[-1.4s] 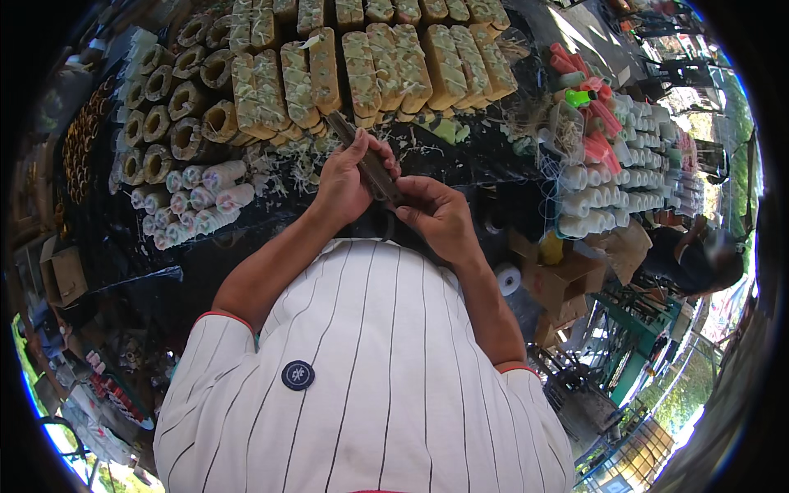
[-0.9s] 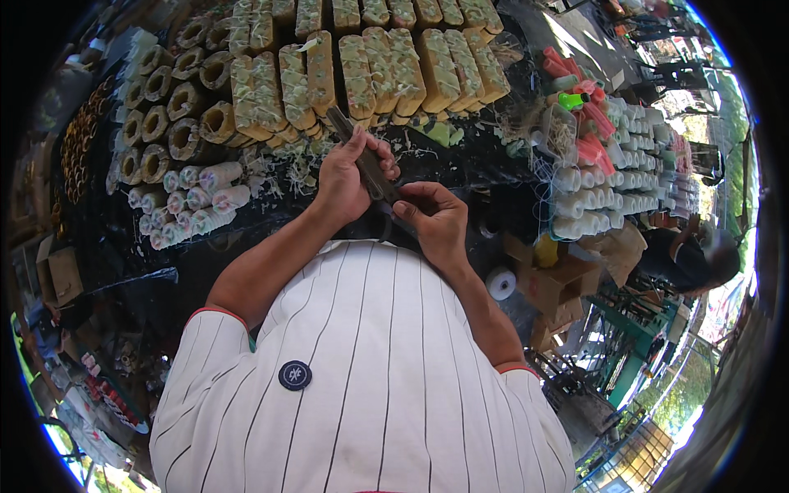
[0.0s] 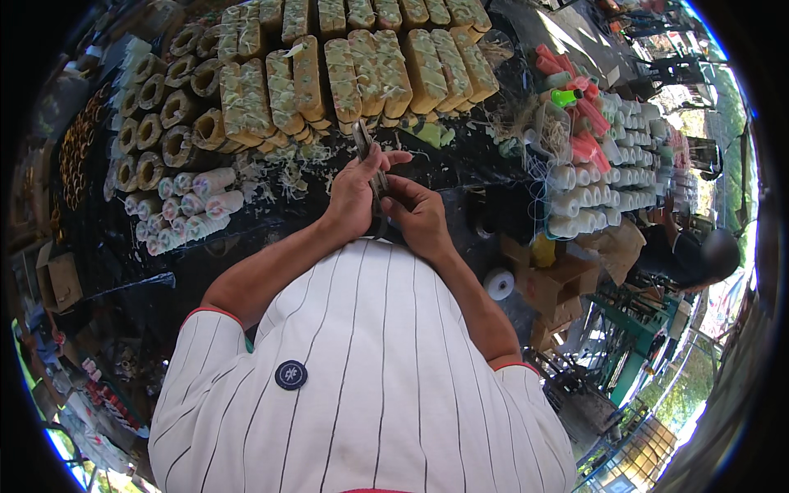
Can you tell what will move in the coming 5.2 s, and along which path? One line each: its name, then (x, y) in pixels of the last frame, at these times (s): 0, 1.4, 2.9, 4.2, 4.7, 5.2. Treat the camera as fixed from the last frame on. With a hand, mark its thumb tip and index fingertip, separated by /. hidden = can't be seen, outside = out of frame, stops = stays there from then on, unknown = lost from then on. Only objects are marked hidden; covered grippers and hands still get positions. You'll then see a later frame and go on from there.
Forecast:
metal utility knife: (374, 173) (374, 109) (344, 35) (269, 3) outside (280, 12)
left hand: (369, 142)/(385, 164) (270, 82)/(269, 76) (255, 12)/(253, 12) (241, 47)/(240, 50) (262, 21)/(256, 22) (208, 11)/(209, 15)
right hand: (380, 200)/(380, 178) (381, 116)/(366, 114) (338, 30)/(333, 33) (264, 5)/outside outside (276, 11)/(314, 11)

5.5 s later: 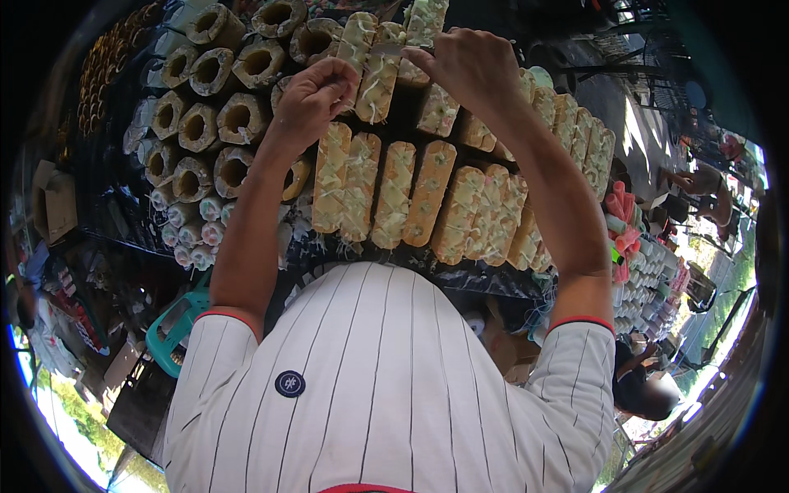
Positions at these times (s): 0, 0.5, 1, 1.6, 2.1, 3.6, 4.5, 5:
metal utility knife: (399, 51) (419, 66) (436, 90) (405, 74) (413, 99) (485, 188) (355, 84) (394, 69)
left hand: (349, 81)/(356, 79) (384, 73)/(375, 63) (335, 30)/(344, 34) (371, 88)/(363, 84) (342, 79)/(336, 78) (328, 245)/(326, 234) (321, 125)/(311, 119) (350, 99)/(343, 95)
right hand: (403, 57)/(454, 62) (419, 71)/(473, 80) (435, 95)/(470, 124) (392, 82)/(445, 89) (406, 108)/(457, 124) (493, 179)/(471, 195) (356, 90)/(401, 85) (395, 77)/(441, 87)

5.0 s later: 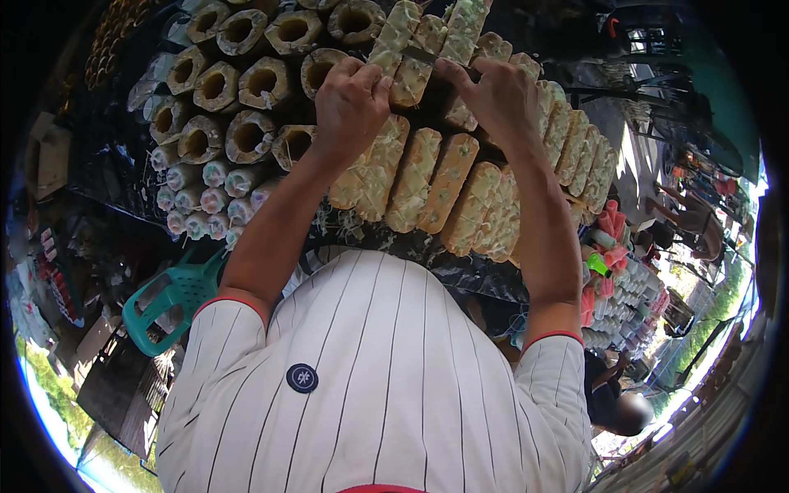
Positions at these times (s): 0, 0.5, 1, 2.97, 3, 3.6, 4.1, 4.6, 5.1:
metal utility knife: (434, 60) (418, 56) (416, 28) (436, 81) (433, 84) (459, 149) (456, 133) stops
left hand: (385, 81)/(378, 76) (363, 61)/(364, 51) (379, 60)/(375, 52) (348, 135)/(348, 127) (350, 166)/(348, 159) (372, 52)/(366, 59) (369, 22)/(366, 34) (385, 29)/(378, 38) (390, 13)/(382, 21)
right hand: (435, 68)/(473, 87) (415, 59)/(462, 66) (416, 32)/(458, 36) (437, 86)/(457, 97) (435, 93)/(457, 99) (449, 158)/(460, 162) (448, 144)/(457, 152) stops

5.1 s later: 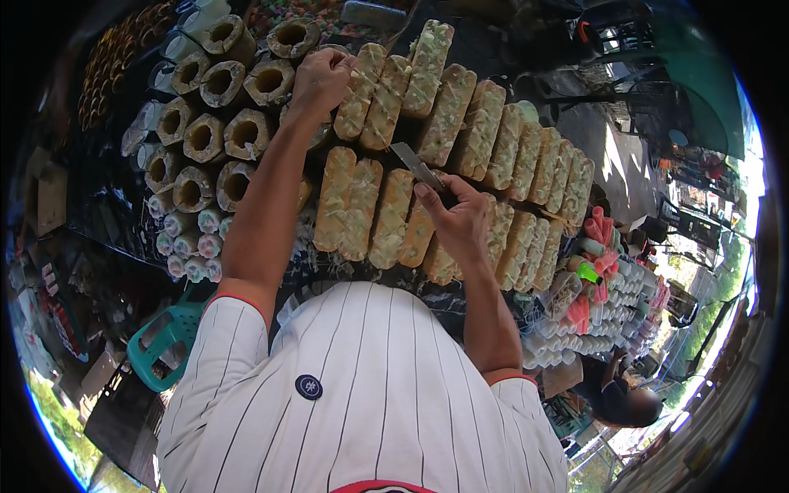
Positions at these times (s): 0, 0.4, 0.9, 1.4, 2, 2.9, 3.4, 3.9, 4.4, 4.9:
metal utility knife: (423, 173) (440, 62) (392, 47) (393, 48) (428, 60) (404, 66) (433, 82) (408, 75) (401, 73) (397, 76)
bunch of thin wooden sticks: hidden (308, 65) (345, 64) (343, 56) (340, 45) (379, 57) (387, 75) (324, 73) (353, 75) (377, 78)
left hand: (356, 56)/(351, 64) (297, 48)/(305, 54) (351, 53)/(350, 54) (374, 48)/(369, 49) (343, 21)/(347, 33) (379, 60)/(386, 48) (387, 70)/(388, 67) (328, 56)/(343, 54) (368, 75)/(375, 66) (369, 74)/(369, 71)
right hand: (417, 186)/(428, 191) (417, 59)/(455, 81) (401, 50)/(450, 43) (400, 43)/(434, 48) (425, 66)/(478, 67) (415, 65)/(448, 74) (432, 88)/(470, 115) (412, 79)/(456, 87) (414, 71)/(446, 52) (410, 81)/(444, 77)

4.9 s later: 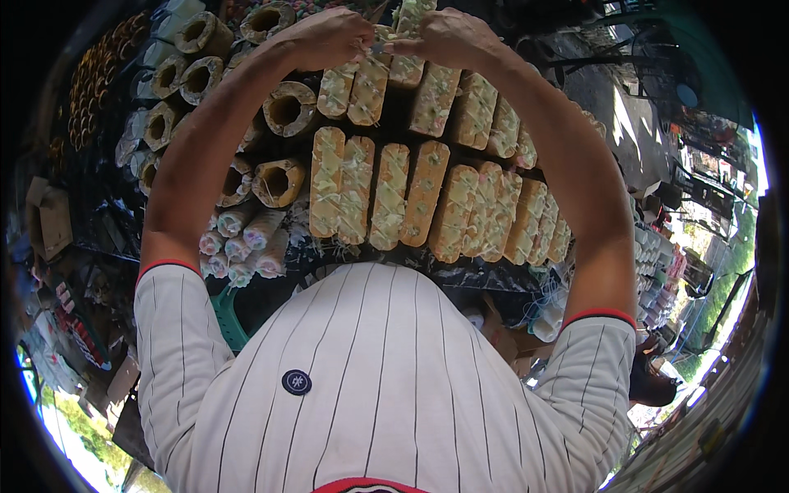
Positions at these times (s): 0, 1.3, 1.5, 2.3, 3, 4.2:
metal utility knife: (383, 47) (386, 66) (385, 67) (383, 71) (392, 98) (378, 99)
bunch of thin wooden sticks: (364, 52) (287, 106) (289, 113) (282, 107) (275, 102) (344, 107)
left hand: (354, 48)/(355, 45) (293, 72)/(311, 75) (305, 70)/(315, 87) (346, 78)/(347, 61) (288, 75)/(293, 91) (350, 106)/(357, 94)
right hand: (398, 50)/(436, 44) (390, 75)/(444, 79) (381, 79)/(435, 86) (390, 70)/(447, 79) (386, 104)/(445, 116) (382, 97)/(434, 118)

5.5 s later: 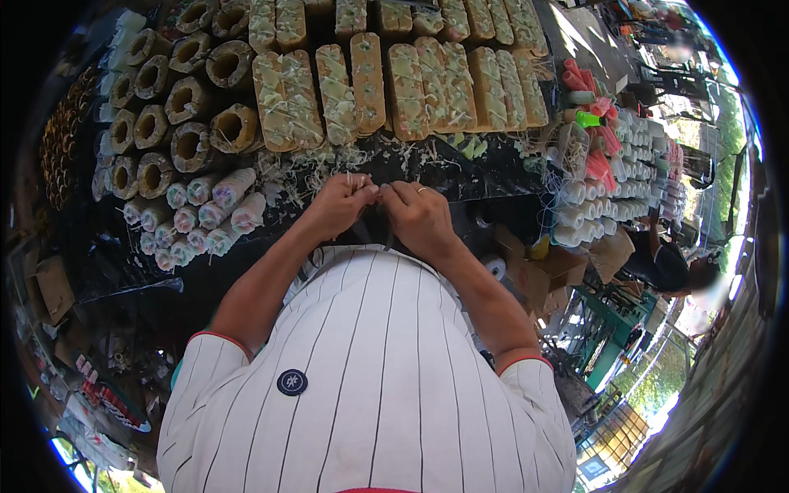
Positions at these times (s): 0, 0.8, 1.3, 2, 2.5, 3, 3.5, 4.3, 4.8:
bunch of thin wooden sticks: (369, 185) (401, 186) (397, 172) (391, 184) (393, 185) (390, 185) (414, 179) (418, 199) (420, 182)
left hand: (375, 186)/(368, 200) (380, 155)/(395, 159) (383, 148)/(390, 152) (383, 163)/(390, 169) (396, 165)/(396, 161) (387, 165)/(389, 160) (406, 154)/(412, 151) (425, 177)/(424, 183) (414, 165)/(417, 159)
right hand: (389, 199)/(386, 193) (422, 177)/(424, 165) (431, 192)/(430, 183) (429, 152)/(432, 146) (432, 156)/(431, 151) (420, 157)/(418, 157) (469, 159)/(443, 157) (428, 168)/(426, 168) (441, 156)/(421, 166)

